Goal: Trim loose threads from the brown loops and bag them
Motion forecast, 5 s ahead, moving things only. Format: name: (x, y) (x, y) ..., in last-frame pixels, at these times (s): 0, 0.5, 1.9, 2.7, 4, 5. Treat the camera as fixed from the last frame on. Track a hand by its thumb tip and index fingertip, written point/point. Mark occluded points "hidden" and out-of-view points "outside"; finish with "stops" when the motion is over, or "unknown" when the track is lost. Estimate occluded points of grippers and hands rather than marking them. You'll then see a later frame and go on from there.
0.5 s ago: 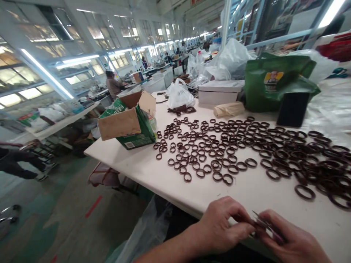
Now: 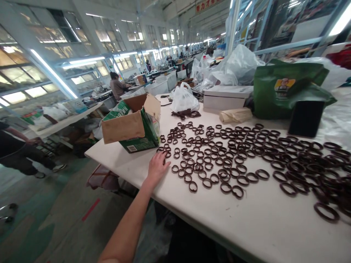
small metal thread snips: (267, 220) (252, 196) (261, 172) (261, 172) (305, 227) (275, 221)
brown loop: (252, 216) (238, 191) (252, 161) (252, 161) hidden hidden
brown loop: hidden hidden hidden (194, 148) (272, 221) (264, 218)
left hand: (169, 162)/(168, 154) (170, 166)/(171, 163) (196, 146)/(197, 147) (193, 148)/(195, 150) (265, 216)/(265, 219) (261, 219)/(262, 224)

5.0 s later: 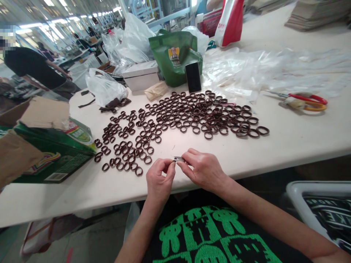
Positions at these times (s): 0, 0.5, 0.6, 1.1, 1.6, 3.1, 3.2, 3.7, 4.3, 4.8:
small metal thread snips: (181, 159) (190, 155) (188, 155) (189, 167) (197, 143) (181, 150) (181, 149) (181, 155) (181, 158) (178, 158)
brown loop: (174, 161) (176, 163) (178, 165) (187, 173) (195, 143) stops
brown loop: hidden hidden hidden hidden (149, 151) (169, 156) (171, 157) (170, 160) (174, 163) (174, 165)
left hand: (173, 164)/(175, 167) (173, 162)/(174, 166) (175, 165)/(176, 168) (179, 175)/(177, 177) (150, 154)/(151, 154) (169, 159)/(169, 159) (170, 160)/(170, 160) (168, 159)/(169, 158) (172, 160)/(174, 161) (173, 160)/(174, 162)
right hand: (179, 161)/(185, 164) (181, 157)/(186, 163) (180, 159)/(181, 163) (180, 171)/(185, 173) (191, 142)/(189, 139) (171, 153)/(170, 152) (172, 153)/(172, 154) (174, 157)/(177, 164) (179, 160)/(184, 163) (179, 160)/(184, 163)

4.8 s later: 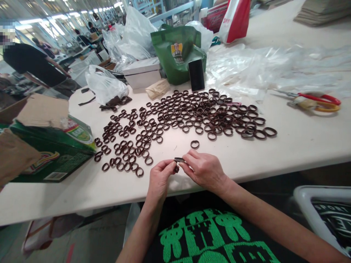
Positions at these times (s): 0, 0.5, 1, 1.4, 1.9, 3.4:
small metal thread snips: (181, 160) (184, 160) (183, 161) (185, 160) (190, 158) (171, 145)
left hand: (175, 162)/(176, 163) (175, 162)/(174, 164) (176, 165)/(175, 168) (177, 165)/(177, 168) (178, 167)/(179, 166) (169, 148)/(170, 139)
right hand: (181, 162)/(187, 165) (183, 161)/(188, 163) (182, 163)/(188, 166) (185, 160)/(190, 166) (182, 162)/(181, 162) (175, 145)/(167, 143)

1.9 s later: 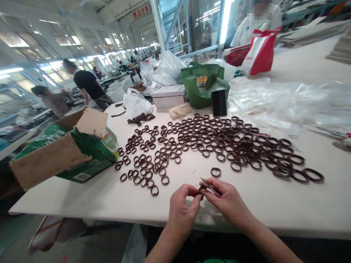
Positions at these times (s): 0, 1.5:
small metal thread snips: (211, 188) (191, 169)
left hand: (198, 195)/(199, 195) (187, 171)/(189, 161)
right hand: (202, 191)/(201, 190) (195, 170)/(188, 166)

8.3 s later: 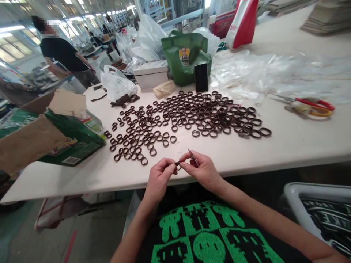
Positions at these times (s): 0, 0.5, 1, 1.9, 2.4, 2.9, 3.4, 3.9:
small metal thread snips: (194, 159) (190, 158) (188, 159) (181, 162) (182, 161) (184, 161) (183, 162) (186, 156)
brown loop: (177, 167) (180, 168) (180, 167) (175, 161) (176, 161) (175, 161) (177, 163) (175, 160)
right hand: (180, 163)/(182, 164) (181, 161)/(181, 171) (180, 159)/(178, 171) (182, 166)/(183, 168) (183, 164)/(185, 167) (184, 163)/(186, 166) (185, 163)/(185, 165) (187, 158)/(187, 159)

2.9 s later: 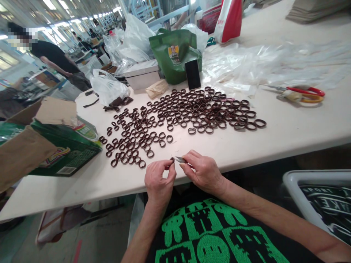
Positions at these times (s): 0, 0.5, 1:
right hand: (181, 162)/(183, 165) (182, 163)/(182, 165) (184, 157)/(184, 158)

